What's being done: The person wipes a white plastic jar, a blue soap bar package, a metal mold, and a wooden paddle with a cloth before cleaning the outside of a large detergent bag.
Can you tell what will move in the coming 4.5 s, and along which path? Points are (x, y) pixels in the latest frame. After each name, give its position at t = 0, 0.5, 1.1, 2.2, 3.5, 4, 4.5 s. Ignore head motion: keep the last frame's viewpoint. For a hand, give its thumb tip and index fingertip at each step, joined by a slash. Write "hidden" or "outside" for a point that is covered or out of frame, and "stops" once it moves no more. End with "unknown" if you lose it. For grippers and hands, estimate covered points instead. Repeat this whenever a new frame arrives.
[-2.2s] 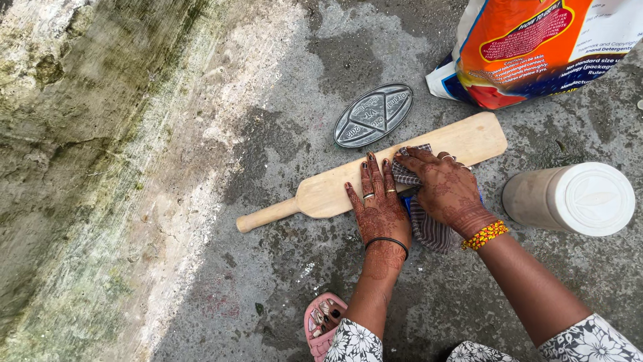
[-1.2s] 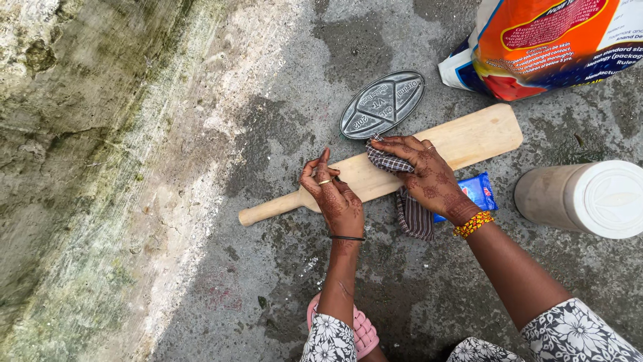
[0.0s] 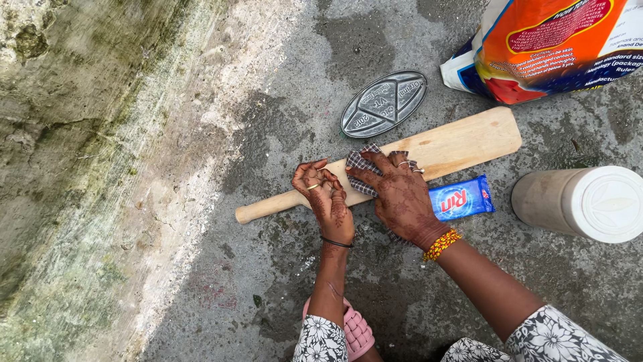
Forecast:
checkered cloth: (374, 175) (393, 172) (396, 169) (389, 173) (459, 157) (465, 141) (460, 131)
left hand: (337, 186)/(314, 162) (347, 177)/(334, 149) (340, 173)/(333, 145) (379, 173)/(359, 152) (439, 167)/(437, 124) (434, 170)/(433, 119) (435, 166)/(427, 120)
right hand: (382, 198)/(350, 171) (394, 201)/(367, 168) (398, 185)/(371, 157) (405, 182)/(385, 172) (452, 205)/(448, 146) (440, 174)/(450, 123) (442, 158)/(455, 123)

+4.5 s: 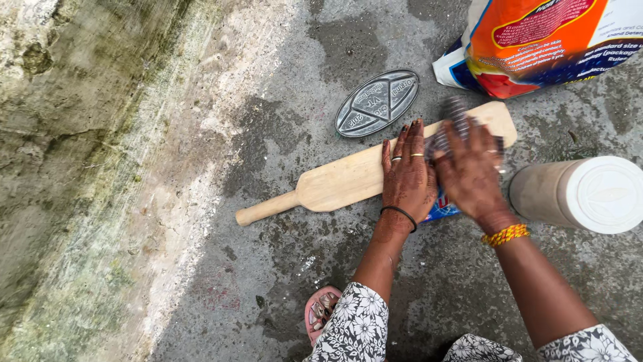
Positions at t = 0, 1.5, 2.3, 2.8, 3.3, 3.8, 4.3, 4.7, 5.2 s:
checkered cloth: (454, 131) (434, 133) (418, 158) (443, 121) outside outside outside outside outside
large orange and blue detergent bag: (551, 34) (551, 34) (551, 34) (551, 34) (551, 34) (504, 36) outside outside outside
left hand: (430, 166)/(420, 121) (383, 171)/(372, 146) (383, 158)/(370, 142) (415, 149)/(397, 121) (540, 75)/outside outside outside outside outside
right hand: (437, 157)/(449, 123) (418, 152)/(420, 129) (408, 187)/(407, 162) (454, 164)/(431, 135) outside outside outside outside outside

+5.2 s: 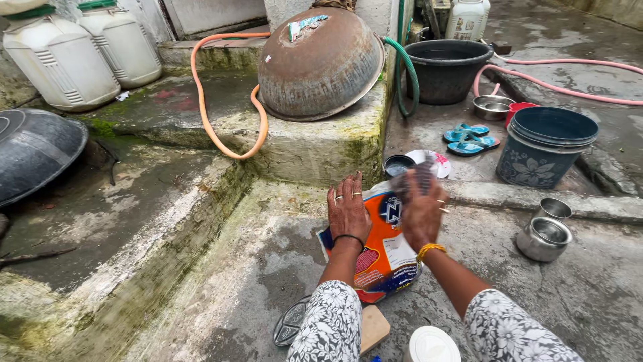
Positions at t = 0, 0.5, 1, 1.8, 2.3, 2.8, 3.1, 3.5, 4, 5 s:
checkered cloth: (414, 181) (462, 215) (386, 237) (386, 259) (400, 281) (354, 256) (361, 268) (354, 236) (383, 257) (395, 177)
large orange and blue detergent bag: (374, 237) (392, 235) (381, 235) (375, 232) (375, 233) (384, 231) (373, 232) stops
left hand: (364, 209)/(357, 174) (349, 222)/(359, 191) (363, 254)/(371, 233) (369, 302)/(373, 279) (368, 295)/(375, 269) (347, 312)/(359, 299) (353, 306)/(361, 295) (346, 279)/(351, 244) (348, 276)/(353, 249) (360, 243)/(365, 211)
right hand: (411, 198)/(409, 171) (444, 227)/(467, 203) (394, 262)/(381, 242) (399, 278)/(378, 260) (414, 308)/(400, 285) (363, 281)/(350, 256) (372, 296)/(356, 279) (365, 269)/(352, 251) (393, 267)/(384, 262) (397, 205)/(391, 181)

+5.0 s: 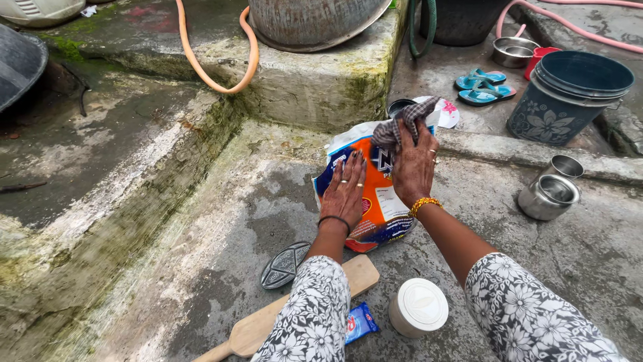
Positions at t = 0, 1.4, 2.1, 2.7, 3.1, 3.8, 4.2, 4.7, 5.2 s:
checkered cloth: (402, 123) (425, 115) (408, 188) (383, 191) (400, 180) (384, 171) (424, 138) (424, 171) (413, 199)
large orange and blue detergent bag: (372, 186) (374, 201) (367, 204) (366, 209) (368, 207) stops
left hand: (355, 192)/(364, 158) (383, 174)/(386, 172) (411, 229)/(386, 191) (415, 228)/(386, 195) (406, 225)/(379, 195) (383, 196)/(367, 164) (370, 178)/(360, 160) (393, 181)/(381, 147) (362, 196)/(359, 188)
right hand: (399, 155)/(396, 127) (429, 146)/(422, 112) (400, 201)/(403, 177) (391, 200)/(380, 196) (399, 184)/(409, 185) (401, 176)/(382, 170) (424, 155)/(421, 144) (424, 169)/(422, 165) (424, 201)/(411, 196)

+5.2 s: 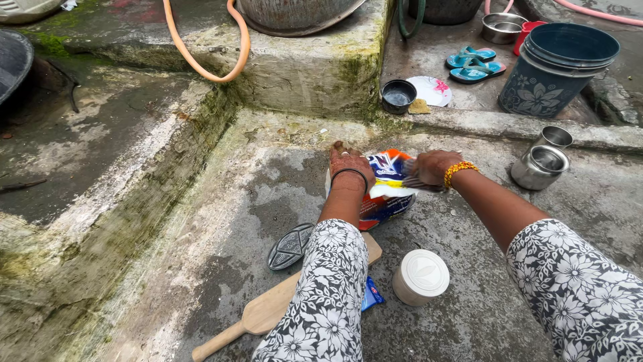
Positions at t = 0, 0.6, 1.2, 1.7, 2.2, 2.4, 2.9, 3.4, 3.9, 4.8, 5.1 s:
checkered cloth: (414, 175) (417, 167) (417, 172) (400, 180) (391, 161) (424, 158) (400, 123) (381, 114) (470, 95) (473, 83) (387, 106)
large orange and blue detergent bag: (374, 185) (388, 189) (385, 191) (388, 190) (383, 192) (388, 188) (391, 186) (391, 172) (395, 171) (388, 172) (389, 169)
left hand: (364, 174)/(360, 167) (360, 150)/(356, 117) (350, 162)/(352, 133) (362, 164)/(358, 139) (373, 158)/(366, 142) (371, 158)/(364, 143) (386, 173)/(391, 157) (361, 146)/(359, 141) (391, 133)/(382, 129) (380, 138)/(385, 129) (369, 143)/(361, 131)
right hand: (425, 176)/(412, 172) (413, 177)/(415, 168) (421, 176)/(427, 170) (405, 177)/(394, 177) (403, 161)/(383, 160) (423, 165)/(413, 157) (419, 152)/(406, 140) (405, 141)/(388, 130) (474, 128)/(461, 104) (463, 116)/(464, 82) (402, 145)/(380, 126)

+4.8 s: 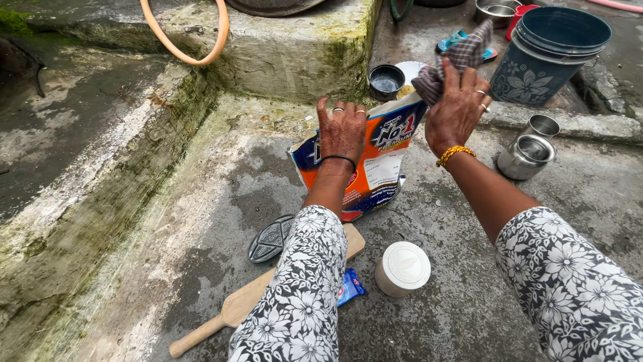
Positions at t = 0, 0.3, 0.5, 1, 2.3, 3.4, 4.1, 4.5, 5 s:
checkered cloth: (452, 65) (361, 89) (341, 95) (331, 169) (341, 187) (325, 198) (331, 191) (334, 187) (408, 122)
left hand: (355, 123)/(360, 113) (344, 129)/(335, 115) (325, 135)/(319, 116) (323, 128)/(311, 104) (314, 130)/(304, 115) (321, 121)/(314, 119) (321, 120)/(318, 116) (319, 120)/(317, 111) (351, 128)/(351, 99)
right hand: (441, 100)/(443, 64) (376, 131)/(354, 110) (354, 135)/(334, 115) (350, 192)/(334, 186) (355, 203)/(336, 195) (338, 220)/(325, 215) (329, 218)/(325, 209) (344, 213)/(333, 203) (408, 152)/(396, 126)

